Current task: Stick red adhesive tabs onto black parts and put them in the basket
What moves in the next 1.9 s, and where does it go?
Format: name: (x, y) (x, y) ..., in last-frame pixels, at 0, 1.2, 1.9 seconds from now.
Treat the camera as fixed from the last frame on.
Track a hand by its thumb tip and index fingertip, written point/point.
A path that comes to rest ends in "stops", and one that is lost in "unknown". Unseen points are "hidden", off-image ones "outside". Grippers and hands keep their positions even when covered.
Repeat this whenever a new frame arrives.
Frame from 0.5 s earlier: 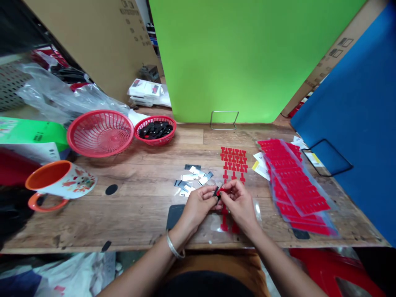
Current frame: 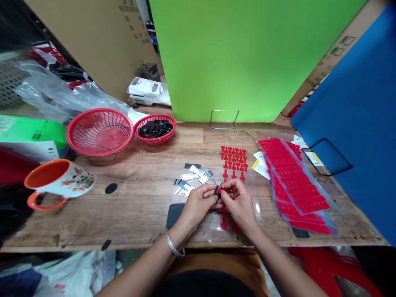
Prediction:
right hand: (221, 190)/(226, 189) (227, 184)/(228, 187) (225, 187)/(234, 173)

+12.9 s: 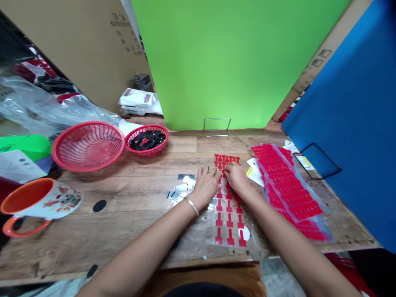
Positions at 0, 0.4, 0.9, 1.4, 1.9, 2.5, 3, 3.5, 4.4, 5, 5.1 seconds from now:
small black flat part: hidden hidden (181, 184) (187, 190) (209, 204) (216, 213) (212, 212) (215, 213) stops
red adhesive tab: (224, 172) (229, 170) (232, 193) (226, 206) (230, 205) (233, 205) (226, 214) (223, 214) stops
left hand: (221, 184)/(222, 175) (222, 185)/(223, 175) (184, 188)/(184, 186) (192, 192)/(193, 179) (215, 210)/(211, 200) (216, 213)/(218, 207) (213, 208)/(211, 204) (222, 220)/(218, 208) stops
right hand: (226, 172)/(224, 174) (232, 169)/(232, 171) (233, 193)/(238, 193) (226, 207)/(233, 207) (230, 205)/(237, 205) (234, 206)/(241, 206) (227, 214)/(234, 214) (223, 214)/(230, 213) (221, 215)/(227, 214) stops

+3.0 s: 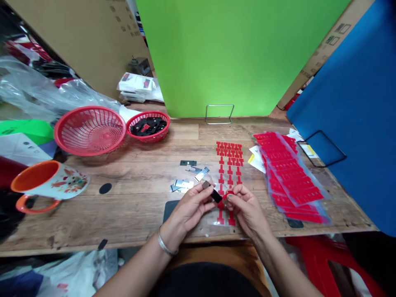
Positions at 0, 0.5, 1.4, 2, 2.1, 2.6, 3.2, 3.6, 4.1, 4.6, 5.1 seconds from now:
left hand: (214, 190)/(213, 187) (223, 201)/(219, 191) (224, 203)/(221, 192) (225, 203)/(222, 192) (224, 203)/(222, 192) (223, 203)/(222, 192) (222, 198)/(221, 192) (223, 196)/(222, 190) (225, 196)/(222, 191) (225, 198)/(224, 192) (224, 200)/(223, 197)
right hand: (228, 196)/(235, 196) (225, 196)/(231, 195) (223, 197)/(228, 196) (223, 197)/(227, 196) (223, 197)/(227, 195) (223, 197)/(227, 196) (223, 197)/(226, 196) (227, 192)/(227, 195) (225, 189)/(228, 191) (225, 190)/(231, 191) (223, 190)/(224, 200)

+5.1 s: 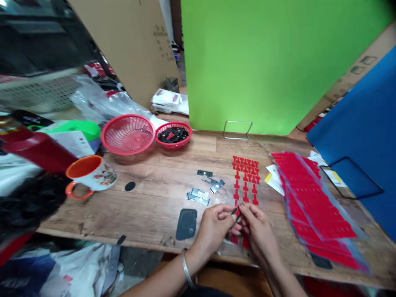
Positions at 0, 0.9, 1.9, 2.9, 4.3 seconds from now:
small black flat part: hidden hidden (216, 198) (225, 215) (233, 195)
right hand: (240, 205)/(240, 216) (246, 205)/(243, 209) (226, 204)/(220, 202) (232, 226)/(231, 228) (248, 172)/(250, 174)

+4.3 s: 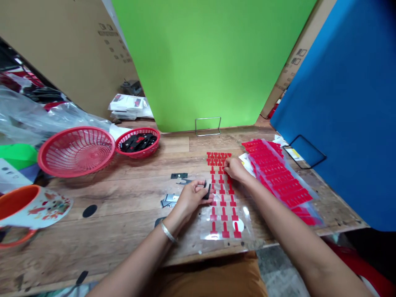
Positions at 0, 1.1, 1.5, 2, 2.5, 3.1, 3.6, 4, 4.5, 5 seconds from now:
small black flat part: (207, 192) (216, 170) (209, 217) (209, 216) (208, 216) (208, 215) (209, 219) stops
red adhesive tab: (225, 165) (228, 172) (217, 213) (212, 216) (211, 218) (211, 216) (210, 215) (211, 214) (211, 216) hidden
left hand: (213, 187)/(206, 185) (218, 176)/(217, 170) (212, 221)/(211, 212) (213, 223)/(213, 214) (212, 224)/(214, 214) (214, 221)/(215, 213) stops
right hand: (223, 166)/(225, 168) (229, 174)/(232, 173) (215, 215)/(220, 211) (211, 216)/(215, 213) (211, 216)/(214, 213) (211, 216)/(214, 214) (215, 214)/(214, 214) (212, 210)/(215, 211) (211, 210)/(215, 211) (210, 210)/(213, 207)

